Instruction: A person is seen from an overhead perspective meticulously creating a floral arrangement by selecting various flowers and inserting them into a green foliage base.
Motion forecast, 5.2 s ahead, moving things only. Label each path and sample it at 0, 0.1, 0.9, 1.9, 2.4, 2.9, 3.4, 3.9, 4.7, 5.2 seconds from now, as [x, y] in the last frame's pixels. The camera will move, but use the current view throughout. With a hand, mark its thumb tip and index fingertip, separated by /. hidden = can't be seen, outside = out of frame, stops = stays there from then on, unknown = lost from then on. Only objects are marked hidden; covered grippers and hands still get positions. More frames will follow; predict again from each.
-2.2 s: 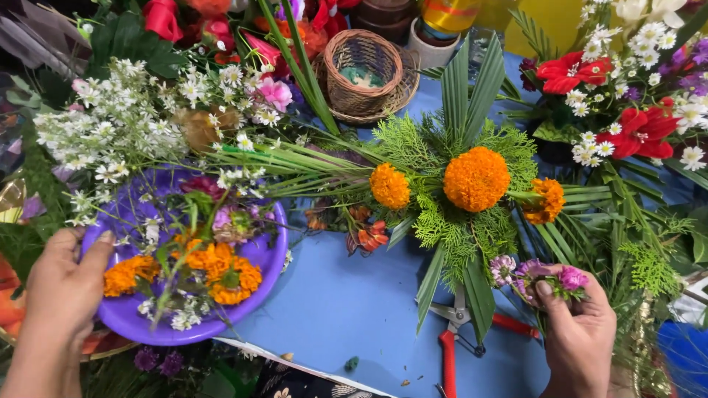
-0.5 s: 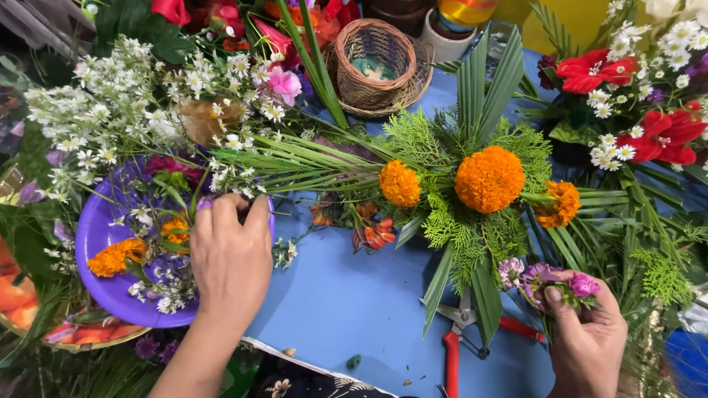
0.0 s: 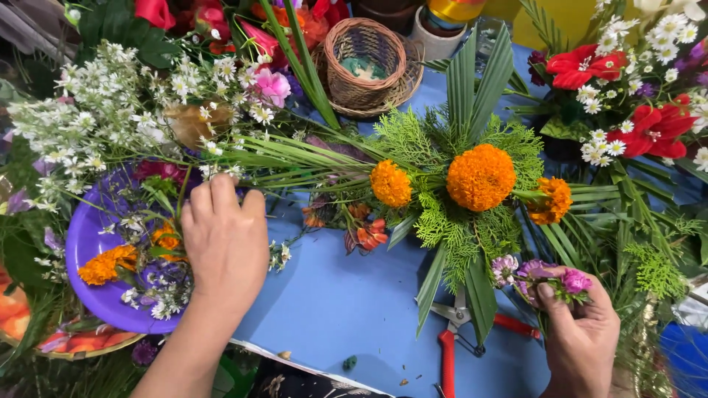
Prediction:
purple plastic basin of flowers: [161, 245] [161, 246] [160, 251] [178, 233] stops
small pink flower: [575, 282] [576, 282] [607, 291] [669, 284] outside outside [608, 227] [612, 209] [562, 205] [524, 156]
small purple flower: [504, 269] [504, 268] [525, 277] [534, 261] [572, 223] [567, 214] [577, 223] [545, 176] [496, 180] [487, 172]
purple aster with yellow-green center: [532, 276] [531, 276] [541, 283] [563, 296] [574, 292] stops
left hand: [246, 206]/[248, 206] [242, 206]/[245, 209] [259, 228]/[244, 221] [550, 275]/[561, 253] [569, 228]/[631, 194] [554, 223]/[618, 200] [568, 239]/[621, 201] [537, 184]/[580, 166] [527, 186]/[541, 174] [541, 188]/[532, 168]
right hand: [544, 285]/[547, 271] [544, 286]/[547, 272] [571, 292]/[576, 282] [610, 295]/[610, 264] outside [707, 320]/outside [612, 248]/[612, 214] [600, 234]/[599, 211] [559, 234]/[557, 223] [562, 214]/[565, 182]

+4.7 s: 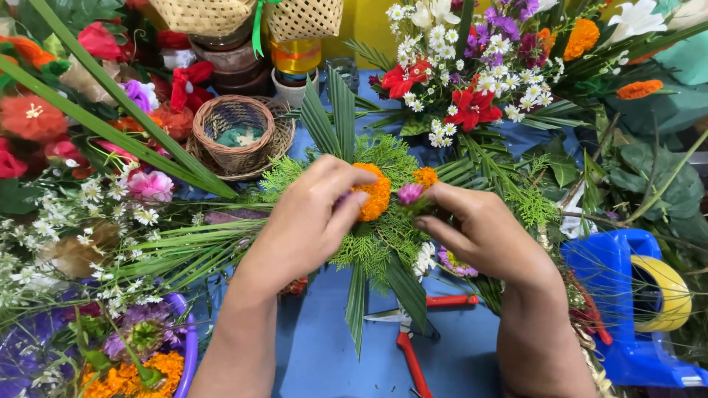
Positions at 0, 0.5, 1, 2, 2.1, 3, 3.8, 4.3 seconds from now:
large orange marigold: [371, 192] [371, 192] [358, 193] [343, 188] [342, 189] [351, 167] [350, 175] [343, 174]
small pink flower: [410, 195] [350, 175] [310, 178] [315, 181] [315, 182] [317, 183] [318, 183] [309, 179]
small purple flower: [344, 199] [329, 197] hidden hidden hidden hidden hidden hidden
left hand: [366, 195]/[376, 181] [369, 194]/[363, 180] [310, 187]/[313, 201] [316, 188]/[324, 192] [315, 189]/[324, 195] [318, 188]/[324, 193] [317, 189]/[325, 192] [308, 188]/[320, 183]
right hand: [418, 218]/[414, 210] [411, 202]/[402, 177] [393, 191]/[376, 162] [371, 201]/[344, 148] [369, 201]/[344, 149] [369, 180]/[364, 135] [356, 187]/[356, 149] [349, 183]/[352, 183]

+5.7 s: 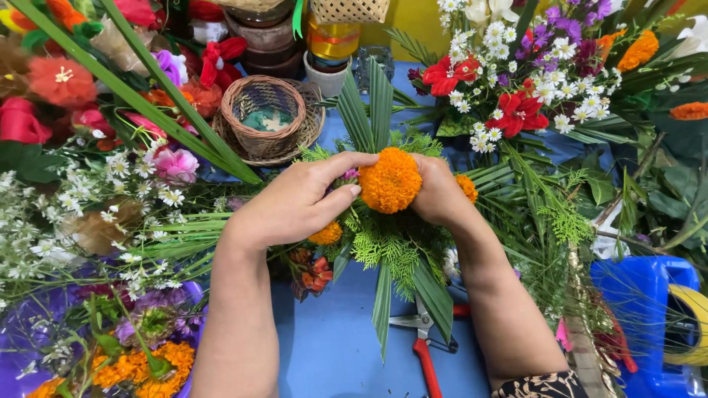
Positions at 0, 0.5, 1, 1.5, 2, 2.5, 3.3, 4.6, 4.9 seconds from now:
large orange marigold: [389, 180] [388, 181] [395, 170] [387, 178] [389, 167] [388, 173] [381, 195] [388, 194] [390, 194]
small pink flower: [351, 174] [352, 177] [353, 178] [353, 179] [352, 170] [352, 174] hidden [350, 162] [340, 145]
left hand: [350, 189]/[377, 160] [351, 189]/[379, 157] [358, 183]/[386, 141] [356, 190]/[378, 152] [354, 184]/[371, 134] [354, 188]/[369, 142] [351, 198]/[372, 168] [351, 174]/[367, 139] [345, 155]/[362, 118]
right hand: [389, 184]/[389, 178] [387, 185]/[391, 183] [400, 177]/[396, 170] [393, 184]/[388, 177] [398, 177]/[397, 178] [399, 183]/[400, 189] [384, 195]/[382, 188] [397, 193]/[389, 155] [386, 206]/[389, 151]

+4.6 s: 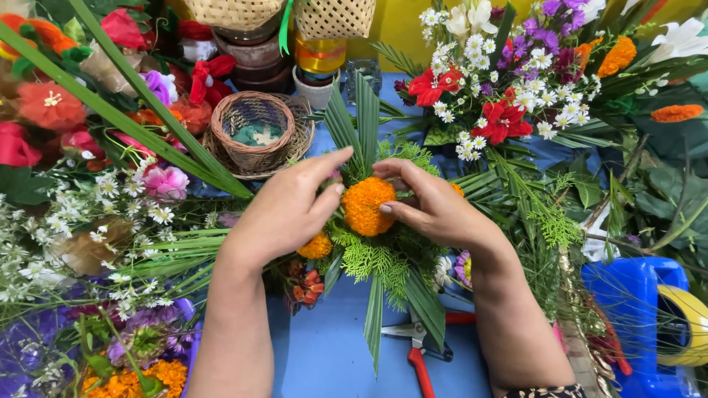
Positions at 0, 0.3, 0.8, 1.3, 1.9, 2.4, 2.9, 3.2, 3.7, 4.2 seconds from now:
large orange marigold: [368, 207] [369, 207] [370, 202] [372, 199] [378, 205] [383, 204] [401, 211] stops
small pink flower: [334, 175] [323, 159] hidden hidden [323, 163] [334, 164] [375, 176] [387, 169] [427, 137] [434, 149]
small purple flower: hidden hidden hidden hidden hidden hidden [358, 201] [364, 199] [338, 173] hidden
left hand: [336, 186]/[351, 151] [329, 169]/[344, 131] [329, 182]/[338, 163] [332, 194]/[337, 185] [330, 175]/[343, 148] [341, 174]/[353, 149] [396, 201]/[389, 159] [403, 213]/[393, 155] [346, 175]/[370, 139] [378, 210]/[388, 185]
right hand: [383, 203]/[374, 165] [372, 216]/[374, 162] [365, 226]/[363, 161] [378, 214]/[367, 157] [387, 217]/[367, 173] [397, 219]/[375, 169] [387, 213]/[384, 184] [400, 200]/[395, 171] [433, 181]/[437, 123] [431, 182]/[425, 146]

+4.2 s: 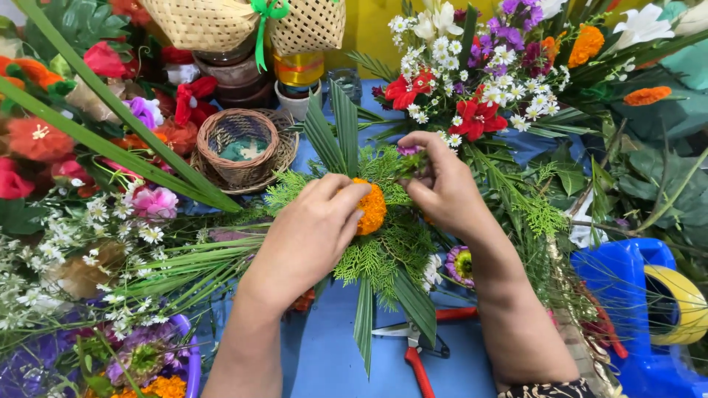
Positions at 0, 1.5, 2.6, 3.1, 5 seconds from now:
small pink flower: [409, 150] [428, 192] [493, 197] [451, 215] [435, 219]
small purple flower: hidden hidden hidden [360, 232] [345, 217]
left hand: [356, 213]/[365, 189] [359, 183]/[367, 198] [272, 352]/[208, 362] [398, 222]/[395, 219] [381, 199]/[382, 209]
right hand: [409, 182]/[400, 148] [399, 209]/[413, 193] [456, 216]/[481, 182] [426, 228]/[431, 198] unknown

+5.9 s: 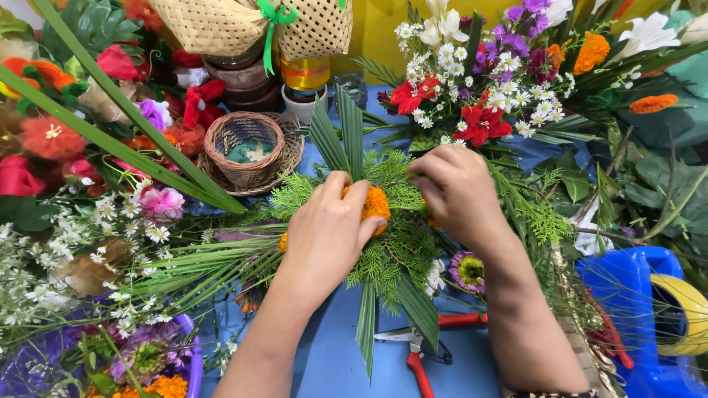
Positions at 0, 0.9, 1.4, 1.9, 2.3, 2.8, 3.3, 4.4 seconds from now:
left hand: [381, 221]/[364, 193] [362, 222]/[361, 189] [357, 222]/[360, 190] [355, 225]/[358, 192] [356, 224]/[359, 189] [337, 173]/[335, 154] [355, 212]/[359, 193] [343, 218]/[339, 194]
right hand: [414, 177]/[412, 175] [395, 183]/[392, 191] [393, 185]/[392, 192] [388, 190]/[391, 194] [390, 198]/[388, 184] [396, 199]/[388, 167] [387, 186]/[390, 187] [372, 165]/[366, 169]

